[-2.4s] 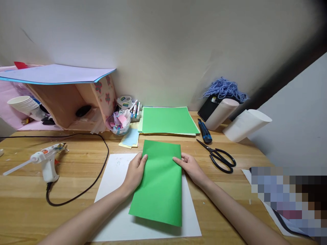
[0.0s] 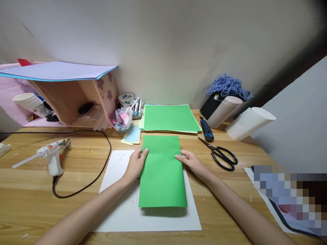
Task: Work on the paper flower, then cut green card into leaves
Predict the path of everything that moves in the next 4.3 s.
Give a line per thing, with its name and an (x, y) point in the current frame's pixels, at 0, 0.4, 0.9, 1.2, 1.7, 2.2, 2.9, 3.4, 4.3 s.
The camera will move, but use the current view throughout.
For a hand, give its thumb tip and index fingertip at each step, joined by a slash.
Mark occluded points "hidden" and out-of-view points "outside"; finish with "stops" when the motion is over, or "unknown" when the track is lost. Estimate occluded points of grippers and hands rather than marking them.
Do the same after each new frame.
green card sheet: (162, 170) (165, 163) (161, 161) (162, 161) (162, 161) (163, 154) (161, 149) (164, 143) (164, 143)
left hand: (149, 149)/(151, 153) (158, 157)/(159, 158) (154, 155)/(156, 156) (154, 154)/(156, 156) (153, 153)/(156, 156) (153, 153)/(156, 153) (152, 152)/(154, 152) (153, 152)/(156, 151) (151, 151)/(153, 150)
right hand: (176, 156)/(170, 155) (178, 152)/(173, 150) (175, 154)/(172, 156) (174, 157)/(173, 161) (173, 162)/(173, 168) (174, 157)/(175, 162) (172, 161)/(169, 161) (172, 158)/(171, 160) (172, 170)/(167, 164)

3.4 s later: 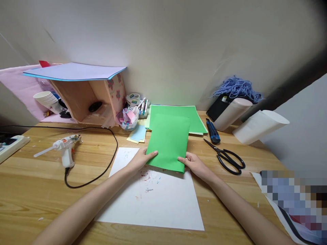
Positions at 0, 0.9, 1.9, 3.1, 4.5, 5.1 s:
green card sheet: (169, 142) (169, 142) (171, 135) (163, 133) (178, 138) (169, 136)
left hand: (158, 151)/(160, 149) (156, 149)/(158, 149) (170, 162)/(169, 173) (165, 158)/(161, 170) (162, 157)/(158, 161) (160, 156)/(159, 157)
right hand: (177, 158)/(175, 160) (177, 169)/(171, 163) (171, 160)/(173, 165) (177, 153)/(176, 153) (194, 149)/(190, 144) (183, 150)/(181, 149)

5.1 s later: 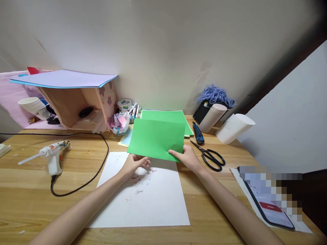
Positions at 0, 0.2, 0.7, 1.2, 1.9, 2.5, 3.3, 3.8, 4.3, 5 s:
green card sheet: (157, 139) (156, 140) (163, 138) (152, 143) (152, 160) (157, 180) (159, 173) (159, 173) (159, 174) (160, 169)
left hand: (149, 158)/(149, 160) (148, 159)/(147, 163) (135, 150)/(135, 152) (144, 150)/(146, 147) (143, 154)/(146, 149) (139, 145)/(147, 153) (142, 160)/(145, 148) (154, 155)/(155, 146) (154, 155)/(155, 146) (159, 162)/(157, 147)
right hand: (170, 151)/(169, 150) (168, 154)/(168, 154) (174, 151)/(172, 148) (166, 155)/(162, 154) (172, 160)/(172, 162) (155, 165)/(164, 163) (185, 151)/(188, 157) (182, 153)/(189, 157) (184, 158)/(191, 162) (184, 150)/(187, 155)

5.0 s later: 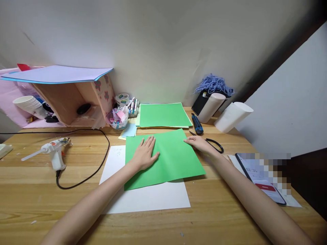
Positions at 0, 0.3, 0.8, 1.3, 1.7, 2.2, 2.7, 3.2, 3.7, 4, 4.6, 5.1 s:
green card sheet: (161, 159) (162, 160) (162, 156) (145, 157) (146, 157) (146, 158) (151, 164) (155, 170) (138, 158) (134, 157) hidden hidden
green card half-sheet: hidden hidden hidden (183, 155) (186, 156) (197, 157) (161, 159) (152, 165) (138, 154) (134, 154) stops
green card sheet: (164, 114) (164, 114) (164, 114) (164, 114) (164, 114) (164, 114) (164, 114) (164, 114) (164, 114) (164, 113) (174, 115) (171, 150)
left hand: (160, 153)/(157, 139) (160, 153)/(157, 138) (161, 158)/(158, 143) (164, 163)/(160, 146) unknown
right hand: (183, 141)/(187, 145) (186, 144)/(193, 148) (187, 149)/(188, 151) (193, 155)/(191, 155) (196, 167)/(194, 162) (208, 172)/(205, 164) (177, 158)/(174, 157) (166, 155)/(167, 153) (172, 126)/(171, 127) (174, 124)/(173, 126) (197, 112)/(198, 114) (193, 141)/(192, 135)

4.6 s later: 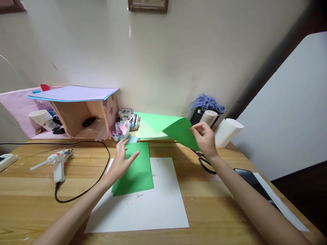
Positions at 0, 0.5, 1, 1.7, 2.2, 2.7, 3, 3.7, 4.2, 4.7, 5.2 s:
green card sheet: (171, 130) (168, 163) (158, 181) (159, 158) (157, 161) (161, 175) (162, 176) (177, 176) (177, 176) (176, 175) (172, 171)
left hand: (136, 152)/(130, 140) (148, 150)/(142, 145) (140, 166)/(136, 161) (132, 157)/(135, 169) (157, 153)/(154, 146) (163, 162)/(159, 150) (163, 158)/(160, 154) (169, 154)/(170, 158) (168, 156)/(170, 158) (168, 155)/(170, 158) (164, 153)/(163, 158)
right hand: (190, 128)/(192, 129) (189, 155)/(188, 149) (188, 191)/(181, 181) (179, 156)/(180, 160) (173, 156)/(176, 158) (178, 156)/(179, 159) (178, 156)/(179, 157) (183, 158)/(183, 155) (182, 159)/(183, 156) (183, 159)/(183, 156) (186, 155)/(184, 156)

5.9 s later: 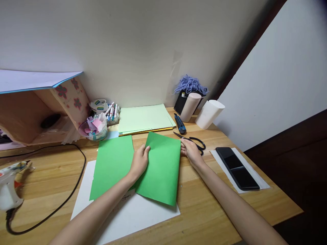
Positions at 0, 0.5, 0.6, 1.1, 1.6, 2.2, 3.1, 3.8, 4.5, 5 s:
green card sheet: (160, 167) (162, 159) (162, 158) (160, 155) (156, 150) (159, 142) (155, 142) (161, 145) (166, 132) (164, 131)
left hand: (150, 147)/(150, 153) (154, 147)/(154, 154) (156, 150)/(156, 156) (154, 148)/(153, 152) (150, 144)/(149, 149) (150, 145)/(149, 150) (147, 142)/(147, 146) (148, 143)/(148, 148) (165, 154)/(164, 161) (160, 152)/(159, 163)
right hand: (179, 138)/(178, 143) (173, 147)/(172, 152) (173, 146)/(173, 151) (172, 150)/(170, 155) (169, 152)/(167, 157) (169, 151)/(172, 158) (167, 161)/(168, 168) (169, 163)/(169, 162) (163, 154)/(165, 155) (172, 146)/(173, 149)

